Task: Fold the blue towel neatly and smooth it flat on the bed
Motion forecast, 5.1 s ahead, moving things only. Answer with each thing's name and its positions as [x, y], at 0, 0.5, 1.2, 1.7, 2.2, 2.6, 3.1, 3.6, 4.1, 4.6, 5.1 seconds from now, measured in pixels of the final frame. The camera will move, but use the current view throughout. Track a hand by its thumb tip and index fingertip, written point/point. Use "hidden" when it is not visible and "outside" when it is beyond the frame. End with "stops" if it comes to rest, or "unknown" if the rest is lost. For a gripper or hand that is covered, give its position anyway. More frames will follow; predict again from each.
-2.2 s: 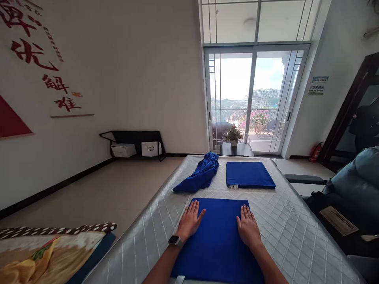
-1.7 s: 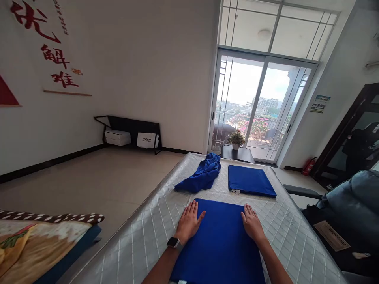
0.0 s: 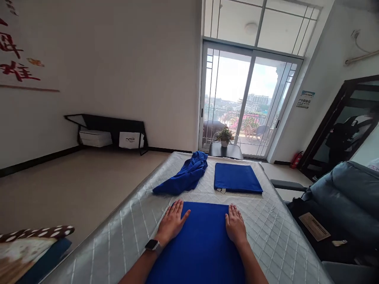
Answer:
left hand: [189, 214]/[183, 202] [189, 212]/[183, 202] [190, 213]/[184, 202] [190, 213]/[184, 202] [188, 213]/[182, 202] [206, 224]/[205, 210] [216, 224]/[211, 211] [183, 221]/[177, 208] [183, 222]/[177, 208] [188, 224]/[182, 207] [226, 237]/[224, 220]
right hand: [228, 216]/[230, 206] [227, 216]/[230, 206] [228, 217]/[230, 206] [225, 221]/[229, 210] [225, 222]/[229, 210] [225, 222]/[230, 210] [226, 222]/[230, 210] [226, 221]/[230, 210] [225, 227]/[230, 214] [224, 235]/[230, 221] [226, 237]/[230, 222]

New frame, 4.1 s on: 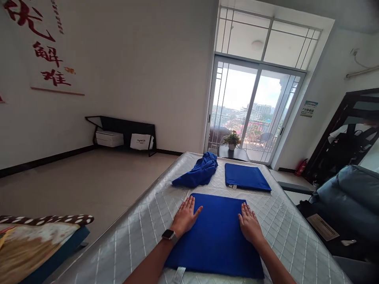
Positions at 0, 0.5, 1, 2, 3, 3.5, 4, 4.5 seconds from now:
left hand: [202, 208]/[194, 198] [208, 209]/[201, 195] [241, 222]/[238, 209] [199, 221]/[193, 207] [241, 283]/[244, 247] [186, 267]/[185, 239] [185, 263]/[185, 239] [184, 262]/[184, 238]
right hand: [239, 216]/[242, 206] [239, 222]/[242, 212] [240, 224]/[242, 213] [239, 222]/[242, 211] [240, 253]/[244, 237] [241, 253]/[244, 236] [241, 253]/[243, 236] [238, 226]/[243, 215]

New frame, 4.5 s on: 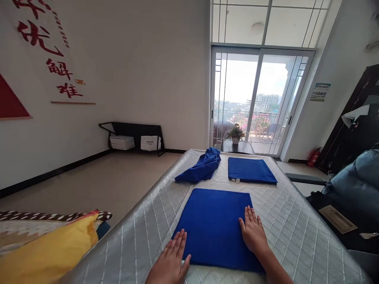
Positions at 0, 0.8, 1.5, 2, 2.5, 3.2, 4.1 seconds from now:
left hand: [187, 256]/[185, 233] [218, 216]/[213, 202] [199, 213]/[192, 201] [198, 212]/[192, 201] [237, 207]/[235, 198] [211, 196]/[206, 190] [205, 196]/[198, 189]
right hand: [240, 220]/[246, 209] [242, 221]/[246, 210] [242, 210]/[246, 201] [240, 202]/[243, 194] [241, 202]/[243, 194] [241, 202]/[243, 193] [240, 212]/[243, 202]

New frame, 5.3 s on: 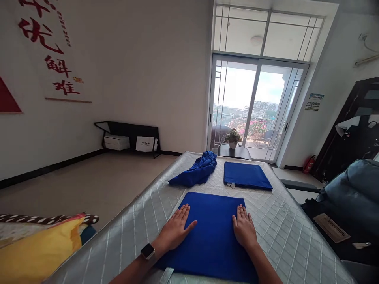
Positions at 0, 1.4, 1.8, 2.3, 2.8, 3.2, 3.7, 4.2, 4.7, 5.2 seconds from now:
left hand: [195, 223]/[190, 207] [251, 280]/[253, 246] [196, 261]/[199, 234] [178, 253]/[172, 232] [178, 256]/[171, 233] [198, 259]/[196, 231] [213, 231]/[212, 213] [187, 226]/[184, 210] [187, 226]/[183, 210] [193, 226]/[188, 210]
right hand: [235, 218]/[238, 207] [236, 273]/[238, 248] [232, 264]/[238, 246] [235, 265]/[240, 246] [236, 234]/[240, 219] [235, 233]/[240, 219] [236, 233]/[240, 220] [236, 233]/[240, 219] [234, 208]/[238, 199] [234, 209]/[238, 201]

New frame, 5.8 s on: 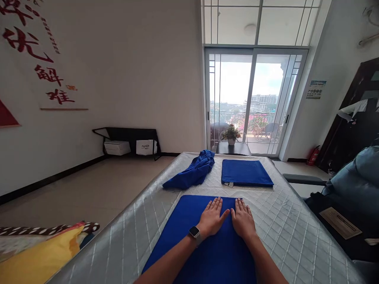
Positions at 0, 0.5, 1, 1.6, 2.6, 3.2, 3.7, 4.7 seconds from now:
left hand: [228, 211]/[223, 200] [193, 204]/[188, 195] [193, 204]/[188, 195] [227, 227]/[225, 211] [192, 216]/[187, 203] [191, 215]/[186, 203] [234, 241]/[234, 221] [184, 227]/[181, 211]
right hand: [233, 210]/[237, 200] [232, 210]/[236, 200] [232, 210]/[237, 200] [232, 211]/[237, 200] [234, 210]/[236, 199] [232, 229]/[238, 215] [233, 232]/[235, 217] [233, 235]/[238, 220]

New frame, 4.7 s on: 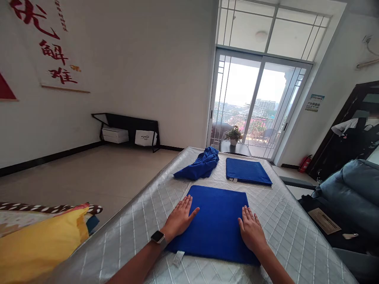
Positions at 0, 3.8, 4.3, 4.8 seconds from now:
folded blue towel with white tag: [216, 219] hidden hidden [248, 218]

